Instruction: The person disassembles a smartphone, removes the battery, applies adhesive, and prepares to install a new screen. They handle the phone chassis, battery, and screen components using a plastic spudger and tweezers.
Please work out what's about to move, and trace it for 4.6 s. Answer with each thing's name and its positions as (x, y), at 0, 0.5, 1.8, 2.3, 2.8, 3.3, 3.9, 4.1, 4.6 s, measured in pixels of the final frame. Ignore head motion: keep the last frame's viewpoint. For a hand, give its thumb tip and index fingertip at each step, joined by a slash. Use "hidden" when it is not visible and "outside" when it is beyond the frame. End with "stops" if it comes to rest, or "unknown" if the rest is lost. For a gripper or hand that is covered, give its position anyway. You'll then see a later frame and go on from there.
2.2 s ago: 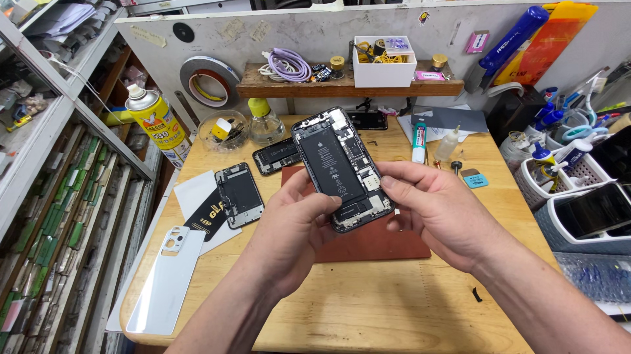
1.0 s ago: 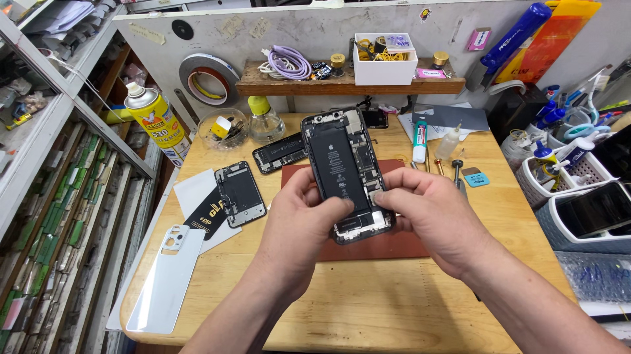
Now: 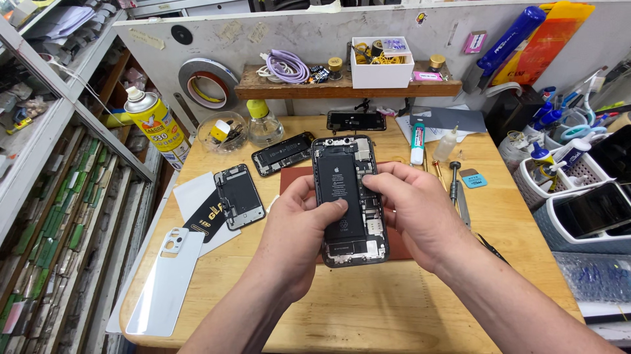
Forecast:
open smartphone chassis: (350, 202) (353, 204) (339, 195) (339, 193) (344, 203) (317, 195) (323, 235) (323, 220) (320, 202)
black phone battery: (340, 197) (343, 201) (330, 190) (330, 188) (333, 201) (311, 198) (328, 235) (331, 219) (327, 199)
small translucent squeeze bottle: (446, 145) (446, 145) (446, 145) (446, 145) (446, 145) (446, 145) (446, 145) (446, 145) (450, 129)
left hand: (343, 202)/(338, 183) (348, 206)/(343, 186) (332, 198)/(309, 161) (329, 195)/(308, 157) (328, 197)/(330, 187) (308, 197)/(303, 182) (307, 201)/(331, 217) (325, 211)/(332, 210) (323, 187)/(323, 183)
right hand: (372, 177)/(362, 176) (371, 178)/(364, 181) (368, 185)/(369, 164) (369, 184)/(369, 161) (366, 179)/(359, 167) (355, 191)/(375, 152) (345, 169)/(332, 173) (402, 163)/(415, 149) (440, 136)/(450, 132)

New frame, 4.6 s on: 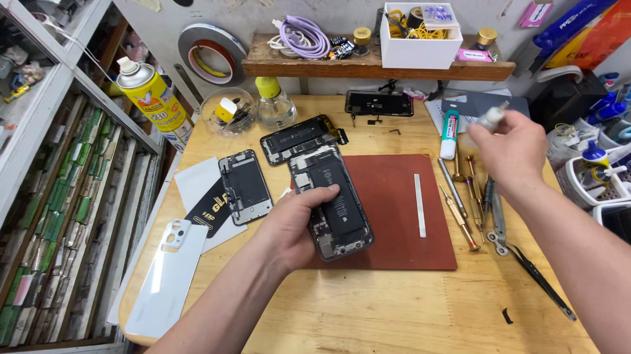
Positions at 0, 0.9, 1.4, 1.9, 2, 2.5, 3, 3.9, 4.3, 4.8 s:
open smartphone chassis: (330, 203) (332, 199) (331, 201) (330, 202) (331, 202) (322, 192) (322, 194) (322, 196) (324, 198) (327, 205)
black phone battery: (338, 200) (340, 195) (339, 196) (337, 196) (337, 196) (328, 187) (328, 189) (329, 189) (331, 191) (333, 200)
small translucent squeeze bottle: (487, 122) (390, 194) (384, 197) (379, 194) (379, 194) (402, 206) (399, 209) (397, 210) (397, 210) (509, 127)
left hand: (334, 187)/(334, 180) (332, 180)/(332, 170) (332, 183)/(327, 169) (332, 186)/(329, 172) (331, 185)/(330, 173) (318, 176)/(331, 172) (320, 176)/(327, 172) (321, 179)/(328, 175) (321, 181)/(327, 177) (322, 191)/(327, 184)
right hand: (471, 127)/(483, 123) (371, 188)/(380, 164) (367, 192)/(377, 165) (364, 195)/(368, 170) (364, 195)/(366, 170) (383, 206)/(389, 185) (381, 209)/(387, 190) (381, 212)/(384, 194) (383, 213)/(389, 194) (499, 128)/(511, 112)

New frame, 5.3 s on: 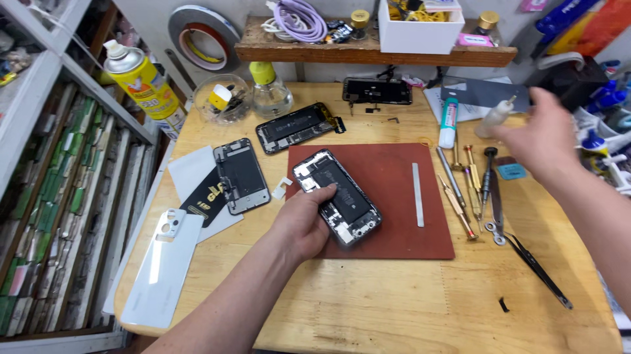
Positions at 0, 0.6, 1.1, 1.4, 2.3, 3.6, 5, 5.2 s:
open smartphone chassis: (336, 198) (336, 200) (337, 201) (343, 203) (343, 204) (339, 210) stops
black phone battery: (343, 193) (344, 194) (346, 193) (351, 195) (352, 197) (347, 205) stops
flat silver spudger: (417, 195) (418, 194) (420, 195) (416, 171) (381, 159) (387, 160) (394, 168) (394, 170)
left hand: (332, 185)/(338, 178) (332, 186)/(333, 179) (335, 186)/(336, 180) (339, 189)/(341, 182) (343, 191)/(342, 182) (345, 180)/(344, 180) (353, 172)/(346, 175) (352, 169)/(348, 175)
right hand: (488, 126)/(531, 88) (428, 202)/(424, 191) (421, 197)/(426, 177) (419, 165)/(416, 169) (370, 158)/(370, 156) (375, 157)/(366, 165) (380, 163)/(374, 166) (381, 164)/(377, 166)

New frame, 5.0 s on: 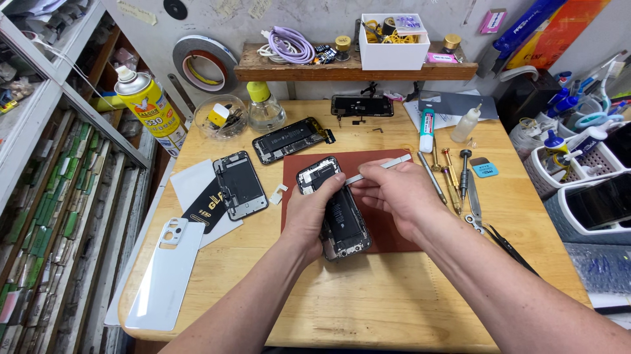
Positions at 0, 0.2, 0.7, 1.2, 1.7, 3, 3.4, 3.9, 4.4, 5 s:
open smartphone chassis: (332, 208) (333, 208) (337, 219) (337, 221) (335, 219) (334, 226) stops
black phone battery: (341, 207) (341, 208) (345, 215) (343, 217) (352, 198) (334, 182) (365, 183) (374, 172) (374, 163) (374, 191)
flat silver spudger: (378, 169) (378, 171) (377, 175) (375, 173) (406, 169) (417, 203) (427, 230) stops
left hand: (342, 175)/(336, 180) (340, 172)/(337, 179) (300, 175)/(343, 185) (302, 175)/(342, 186) (300, 176)/(339, 183) (325, 184)/(330, 174) (350, 189)/(342, 179) (350, 172)/(339, 180) (343, 156)/(342, 166) (346, 167)/(349, 174)
right hand: (365, 167)/(361, 170) (367, 167)/(363, 170) (346, 181)/(348, 191) (341, 184)/(342, 192) (364, 166)/(359, 171) (401, 220)/(412, 209) (419, 154)/(398, 169) (388, 168)/(387, 177) (399, 164)/(389, 164) (388, 199)/(377, 185)

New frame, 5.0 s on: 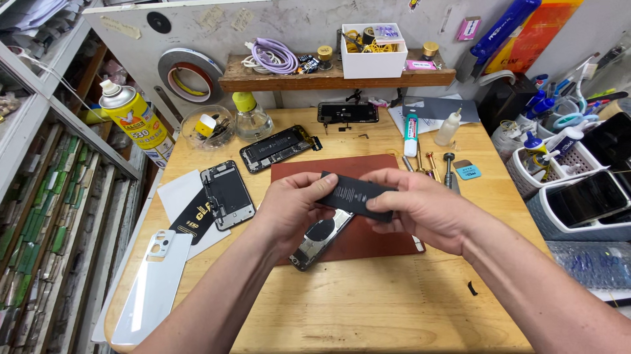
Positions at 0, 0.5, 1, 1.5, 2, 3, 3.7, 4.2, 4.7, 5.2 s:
open smartphone chassis: (322, 234) (322, 234) (322, 234) (323, 210) (317, 197) (324, 193) (324, 196) (329, 196) (330, 202) (331, 204)
black phone battery: (357, 197) (390, 151) (379, 160) stops
left hand: (332, 174)/(336, 181) (297, 179)/(299, 179) (263, 200)/(266, 200) (254, 207)/(262, 221) (297, 198)/(313, 194) (293, 184)/(311, 179) (301, 192)/(307, 168) (303, 190)/(298, 166) (305, 191)/(307, 173) (305, 196)/(309, 178)
right hand: (374, 203)/(363, 190) (405, 161)/(405, 152) (349, 222)/(318, 167) (343, 234)/(337, 174) (362, 183)/(351, 182) (359, 199)/(343, 197) (350, 212)/(343, 206) (355, 214)/(346, 208) (349, 222)/(356, 180) (350, 218)/(361, 180)

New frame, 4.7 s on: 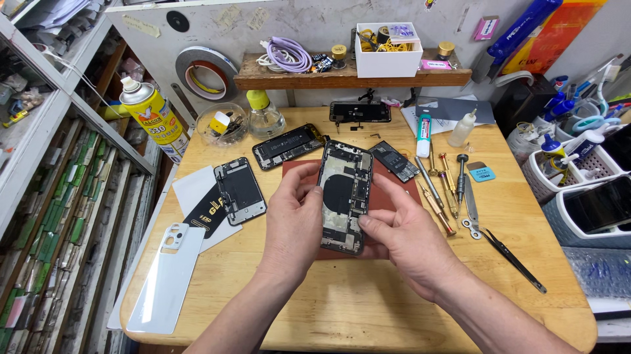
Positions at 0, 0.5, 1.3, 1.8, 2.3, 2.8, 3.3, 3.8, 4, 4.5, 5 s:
right hand: (361, 218)/(368, 177) (362, 215)/(373, 177) (362, 214)/(368, 172) (364, 211)/(371, 171) (369, 213)/(368, 165) (369, 207)/(372, 170) (370, 207)/(371, 165) (371, 208)/(372, 166) (369, 210)/(367, 169) (371, 205)/(371, 166) (372, 206)/(373, 165)

